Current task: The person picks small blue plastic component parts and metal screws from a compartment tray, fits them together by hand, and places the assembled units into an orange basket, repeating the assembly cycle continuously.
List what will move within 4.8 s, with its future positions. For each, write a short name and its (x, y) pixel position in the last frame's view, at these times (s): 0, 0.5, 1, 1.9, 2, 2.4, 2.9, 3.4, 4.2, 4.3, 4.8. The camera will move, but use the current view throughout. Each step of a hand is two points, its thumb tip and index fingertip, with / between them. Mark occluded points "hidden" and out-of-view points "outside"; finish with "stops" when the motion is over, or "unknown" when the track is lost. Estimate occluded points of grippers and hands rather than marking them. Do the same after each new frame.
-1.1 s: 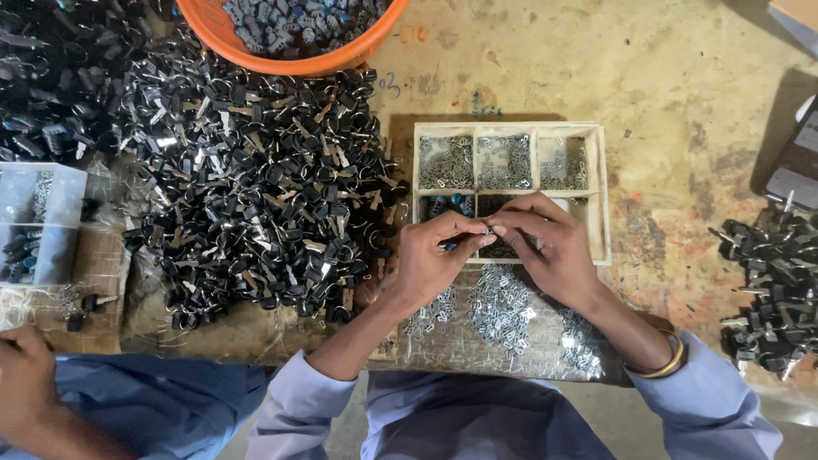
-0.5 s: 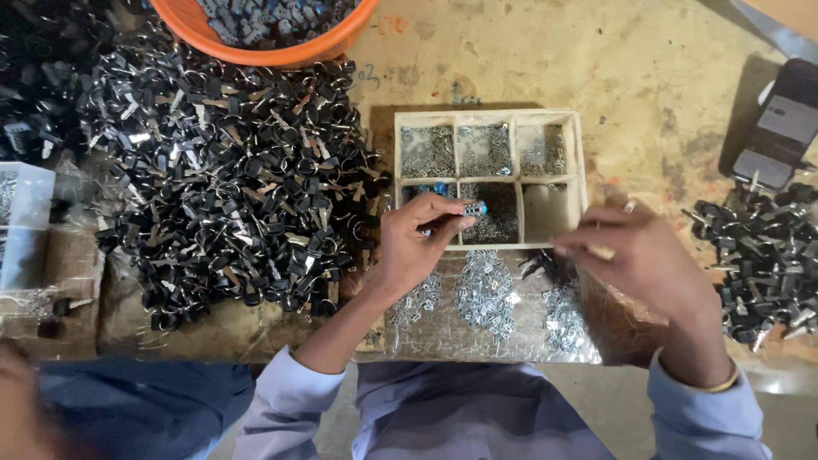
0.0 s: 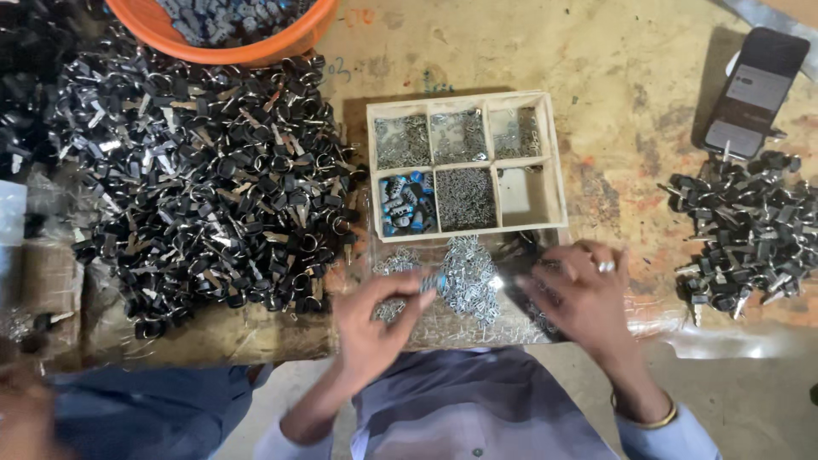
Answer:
small metal lock cylinder with blue tip: (432, 282) (447, 353) (443, 346) (454, 342) (455, 343) (464, 347) (440, 338) (441, 336) (446, 335) (448, 333) (439, 334)
left hand: (429, 293)/(419, 281) (446, 365)/(440, 345) (441, 358)/(437, 342) (454, 352)/(445, 339) (455, 352)/(447, 339) (458, 359)/(452, 347) (443, 353)/(433, 336) (445, 347)/(436, 332) (446, 346)/(438, 329) (444, 347)/(438, 328) (435, 347)/(430, 338)
right hand: (522, 286)/(534, 272) (512, 338)/(531, 296) (522, 357)/(515, 344) (480, 353)/(478, 341) (477, 349)/(477, 337) (486, 349)/(483, 328) (498, 353)/(495, 344) (483, 341)/(471, 333) (469, 343)/(457, 324) (467, 344)/(463, 319) (453, 345)/(451, 328)

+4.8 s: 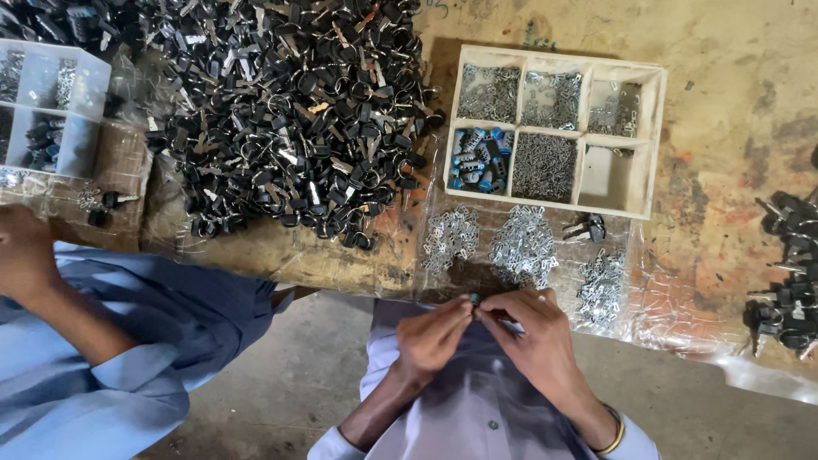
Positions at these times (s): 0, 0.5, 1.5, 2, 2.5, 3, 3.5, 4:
small metal lock cylinder with blue tip: (473, 302) (460, 301) (482, 311) (475, 307) (492, 311) (496, 309) (471, 307) (476, 308)
left hand: (464, 313)/(462, 303) (459, 313)/(454, 297) (476, 321)/(473, 305) (474, 319)/(470, 299) (489, 322)/(485, 305) (484, 325)/(485, 312) (469, 322)/(464, 305) (472, 323)/(468, 303)
right hand: (484, 315)/(488, 298) (489, 325)/(493, 319) (513, 317)/(513, 293) (507, 333)/(509, 324) (511, 320)/(518, 310) (503, 329)/(510, 319) (507, 334)/(509, 309) (510, 316)/(508, 291)

